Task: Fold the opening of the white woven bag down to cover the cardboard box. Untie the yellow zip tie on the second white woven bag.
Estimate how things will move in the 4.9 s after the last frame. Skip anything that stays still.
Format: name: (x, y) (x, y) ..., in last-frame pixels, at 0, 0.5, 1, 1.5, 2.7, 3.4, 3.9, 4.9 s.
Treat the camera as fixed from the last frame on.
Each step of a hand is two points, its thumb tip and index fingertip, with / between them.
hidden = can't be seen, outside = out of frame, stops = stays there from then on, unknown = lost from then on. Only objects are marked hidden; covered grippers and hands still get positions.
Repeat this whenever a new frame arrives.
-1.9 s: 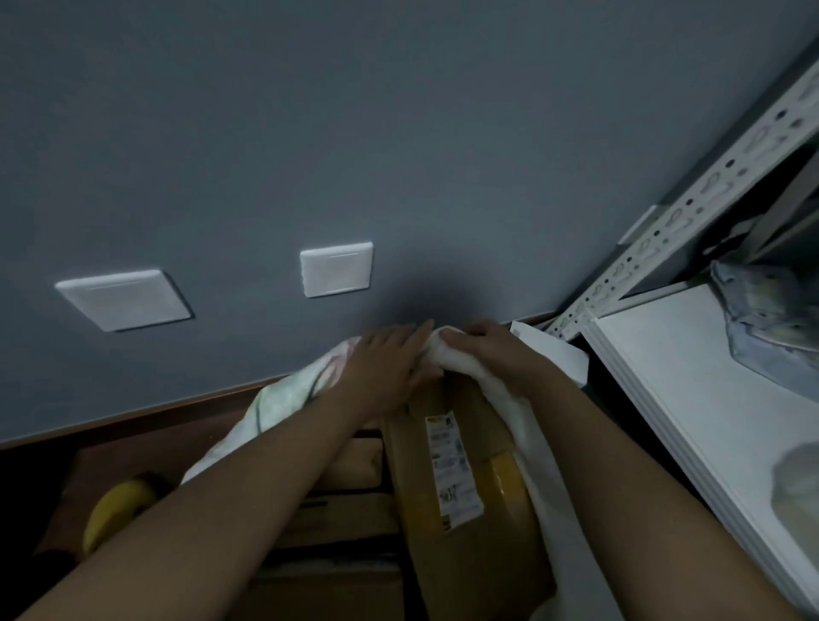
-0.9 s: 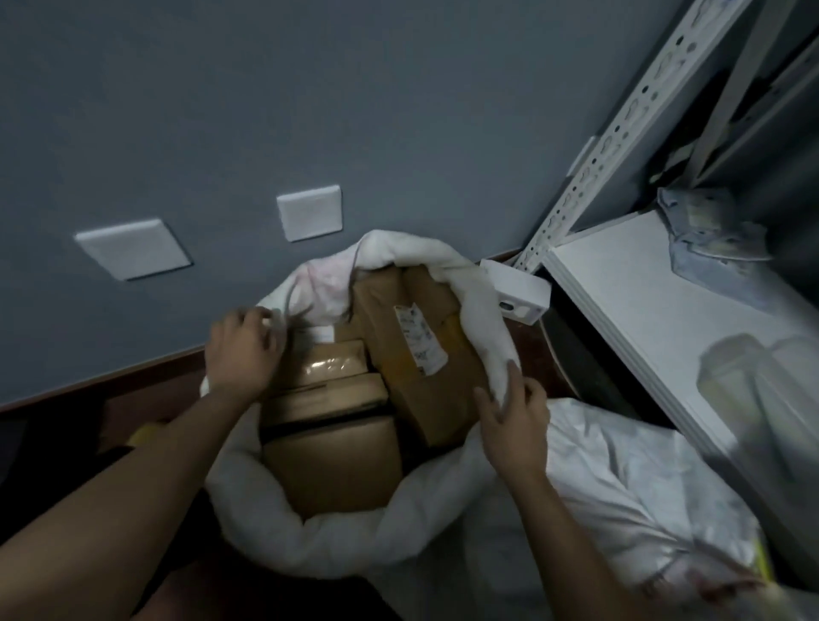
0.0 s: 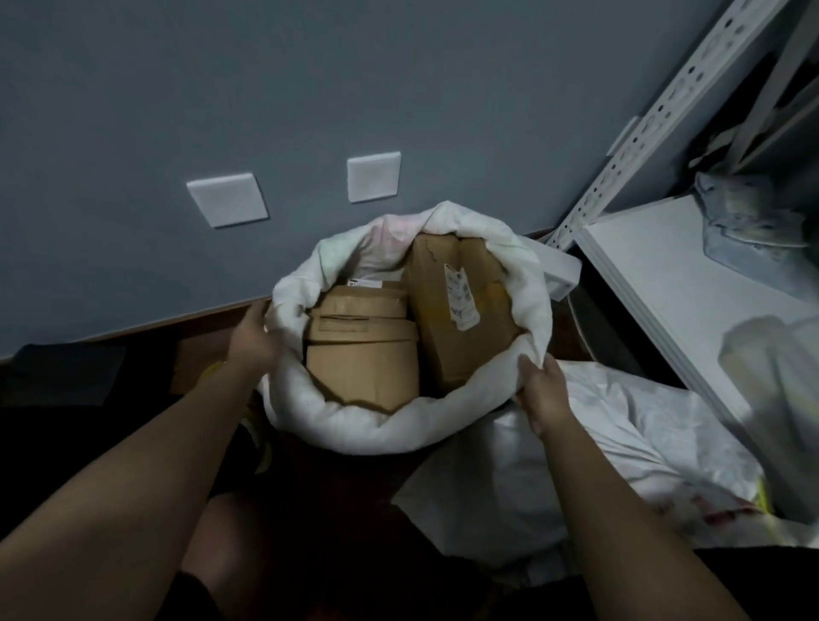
white woven bag with pink and green marks, filled with boxes: (409, 333) (493, 358) stops
white woven bag with red and blue print: (589, 467) (589, 467) (614, 501) (649, 513) (678, 499) (663, 518) (676, 525) (678, 531)
left hand: (293, 333)/(299, 319) (421, 340)/(427, 325) (735, 558)/(736, 548) outside outside outside outside outside
right hand: (524, 356)/(522, 344) (547, 441)/(576, 400) outside/(783, 598) outside outside outside outside outside

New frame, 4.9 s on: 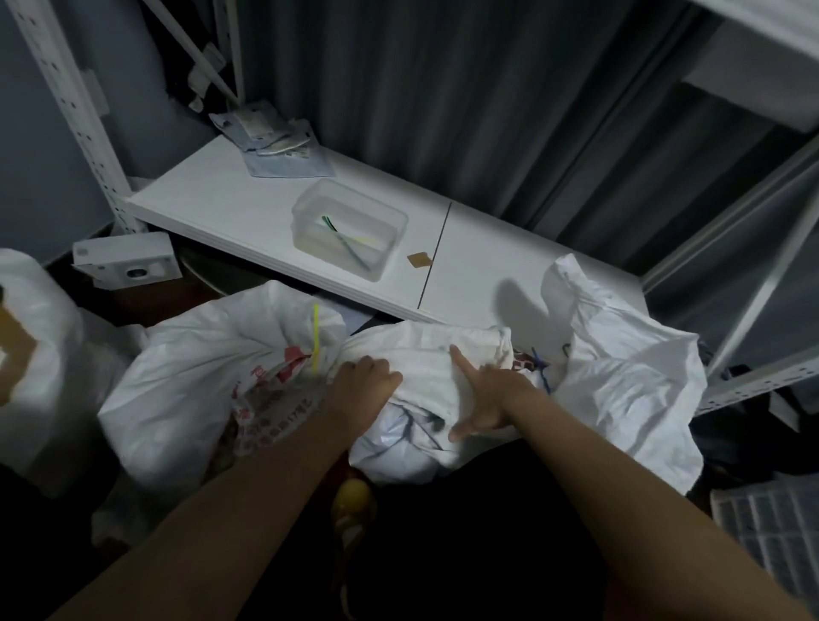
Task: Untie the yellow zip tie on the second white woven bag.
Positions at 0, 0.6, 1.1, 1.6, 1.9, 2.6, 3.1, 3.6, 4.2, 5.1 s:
white woven bag with red and blue print: (294, 378) (238, 392) (219, 419) (219, 409) (212, 407) (201, 409) stops
yellow zip tie: (315, 335) (315, 335) (315, 335) (260, 369) (258, 374) (190, 406) (177, 422) (175, 430) (188, 433) (198, 425)
left hand: (361, 425)/(376, 406) (226, 456)/(237, 449) (213, 409)/(217, 402) (220, 383)/(227, 377) (220, 389)/(225, 379) (197, 398)/(188, 403) (177, 417)/(169, 430) (181, 426)/(178, 433) (187, 436)/(191, 444) (199, 425)/(200, 431)
right hand: (451, 437)/(452, 343) (283, 476)/(303, 450) (243, 485)/(279, 428) (255, 381)/(250, 376) (240, 381)/(245, 391) (205, 399)/(202, 393) (203, 420)/(192, 407) (189, 409)/(184, 411) (193, 417)/(197, 417) (202, 423)/(210, 418)

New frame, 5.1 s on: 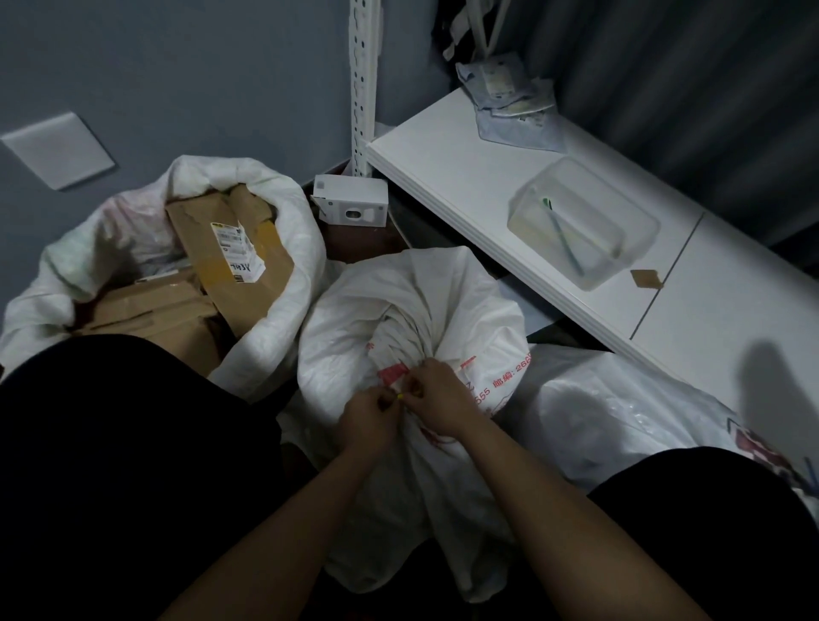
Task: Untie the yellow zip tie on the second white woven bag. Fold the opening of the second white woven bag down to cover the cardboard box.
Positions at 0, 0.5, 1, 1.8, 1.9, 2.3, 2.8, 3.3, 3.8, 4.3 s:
white woven bag with red and blue print: (409, 382) (409, 382) (409, 382) (412, 385) (414, 386) (423, 378) (423, 378) (423, 378) (420, 381) (452, 307)
yellow zip tie: (399, 397) (404, 402) (409, 402) (422, 404) (441, 402) (604, 330) (649, 185) (641, 240) hidden hidden
left hand: (400, 396)/(399, 403) (404, 402)/(399, 406) (410, 401)/(403, 405) (427, 400)/(426, 386) (430, 402)/(422, 394) (479, 324)/(476, 323) (538, 197)/(552, 199) (466, 325)/(465, 319) (437, 389)/(448, 348) (487, 274)/(479, 263)
right hand: (401, 394)/(407, 391) (409, 399)/(413, 397) (412, 399)/(419, 406) (423, 396)/(432, 411) (439, 397)/(442, 407) (613, 308)/(604, 306) (641, 187)/(636, 180) (504, 326)/(506, 306) (466, 437)/(478, 407) (548, 214)/(525, 182)

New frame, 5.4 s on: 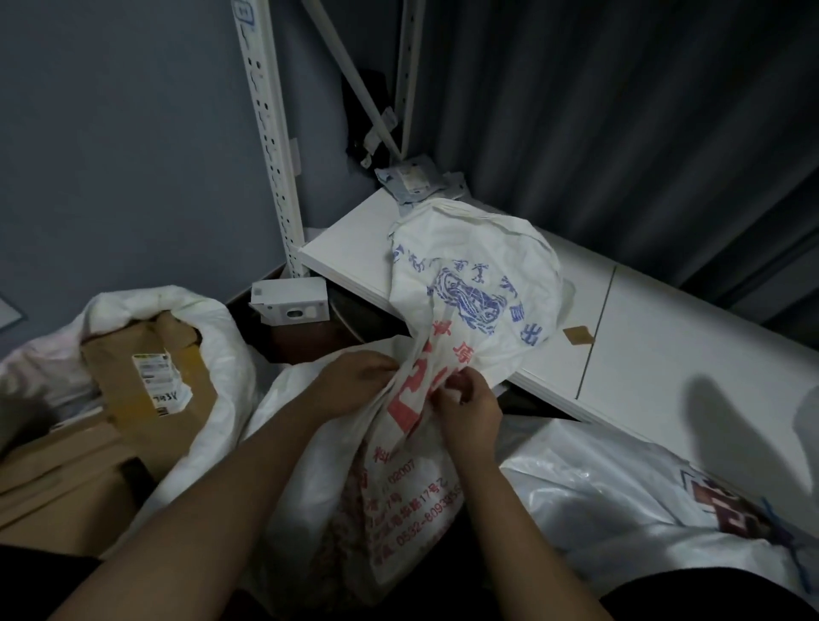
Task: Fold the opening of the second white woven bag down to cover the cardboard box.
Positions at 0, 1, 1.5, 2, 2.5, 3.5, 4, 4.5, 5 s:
white woven bag with red and blue print: (403, 423) (373, 428) (371, 446) (391, 433) (409, 422) (409, 321) (364, 328) (396, 284) (401, 256)
left hand: (400, 366)/(400, 369) (268, 329)/(251, 295) (362, 494)/(368, 440) (432, 327)/(423, 315) (468, 266)/(472, 222) unknown
right hand: (439, 389)/(448, 371) (537, 392)/(580, 336) (506, 485)/(490, 471) (526, 315)/(525, 292) (502, 271)/(494, 263) unknown

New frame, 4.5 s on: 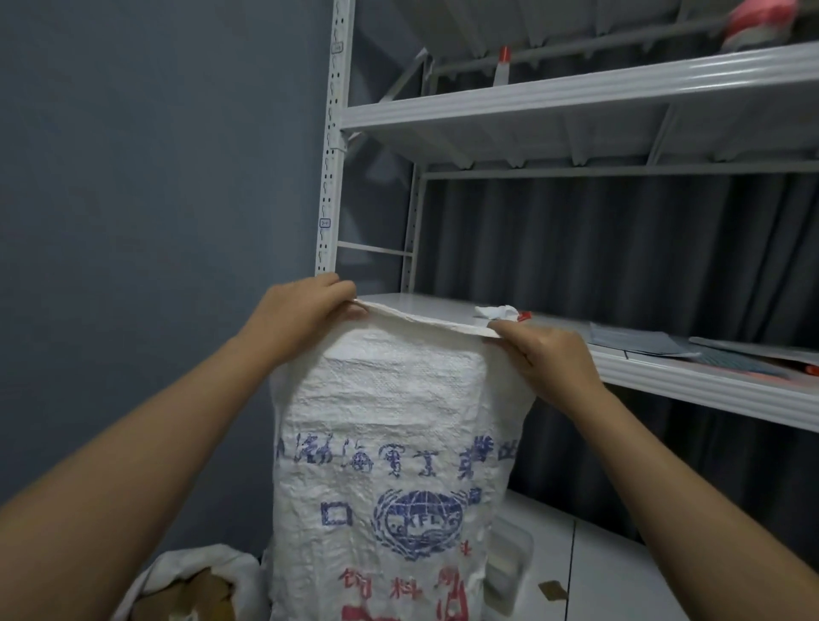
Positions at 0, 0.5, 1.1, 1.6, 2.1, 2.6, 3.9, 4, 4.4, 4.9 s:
white woven bag with red and blue print: (390, 506) (397, 486) (392, 486) (384, 493) (376, 509) (366, 500) (395, 547) (398, 552) (402, 594) outside
left hand: (373, 309)/(342, 310) (412, 337)/(381, 321) (413, 337)/(400, 335) (383, 333)/(378, 327) (359, 358)/(340, 356) (395, 334)/(395, 334) (401, 430)/(388, 402) (402, 429)/(380, 382) (390, 423)/(388, 433) (404, 493)/(406, 493)
right hand: (504, 334)/(496, 330) (461, 346)/(468, 359) (427, 355)/(428, 353) (460, 351)/(470, 371) (492, 364)/(493, 360) (450, 364)/(437, 326) (412, 415)/(410, 419) (418, 439)/(412, 429) (401, 500)/(408, 499) (453, 477)/(424, 442)

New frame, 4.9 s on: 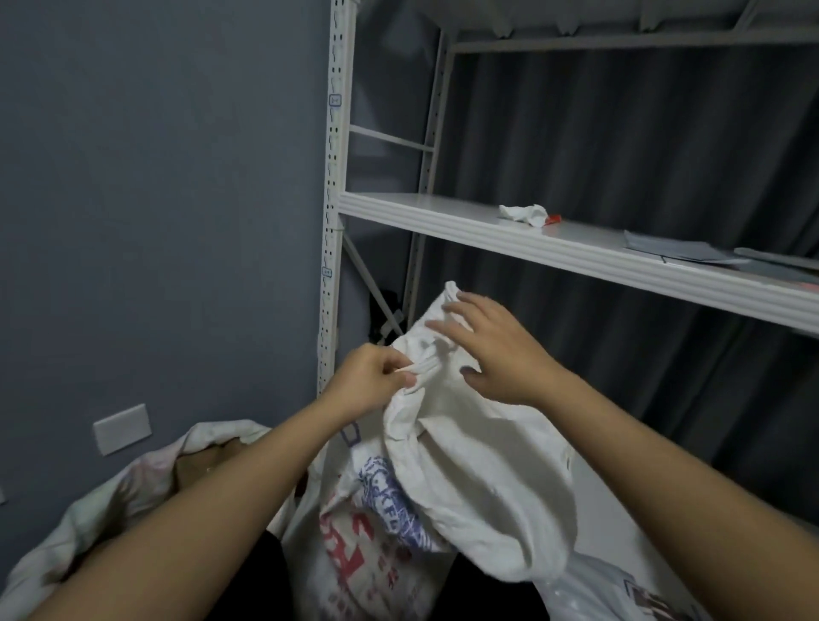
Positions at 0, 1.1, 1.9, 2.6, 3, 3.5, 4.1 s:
white woven bag with red and blue print: (422, 487) (405, 569) (376, 597) (357, 606) (344, 606) (318, 597) (308, 590)
left hand: (415, 376)/(418, 377) (398, 384)/(376, 388) (389, 378)/(346, 392) (414, 415)/(372, 417) (415, 390)/(368, 426) (374, 363)/(331, 407) (410, 386)/(352, 418)
right hand: (465, 365)/(438, 330) (380, 433)/(405, 423) (383, 444)/(430, 445) (389, 435)/(416, 459) (405, 439)/(409, 469) (417, 459)/(429, 478) (419, 459)/(436, 481)

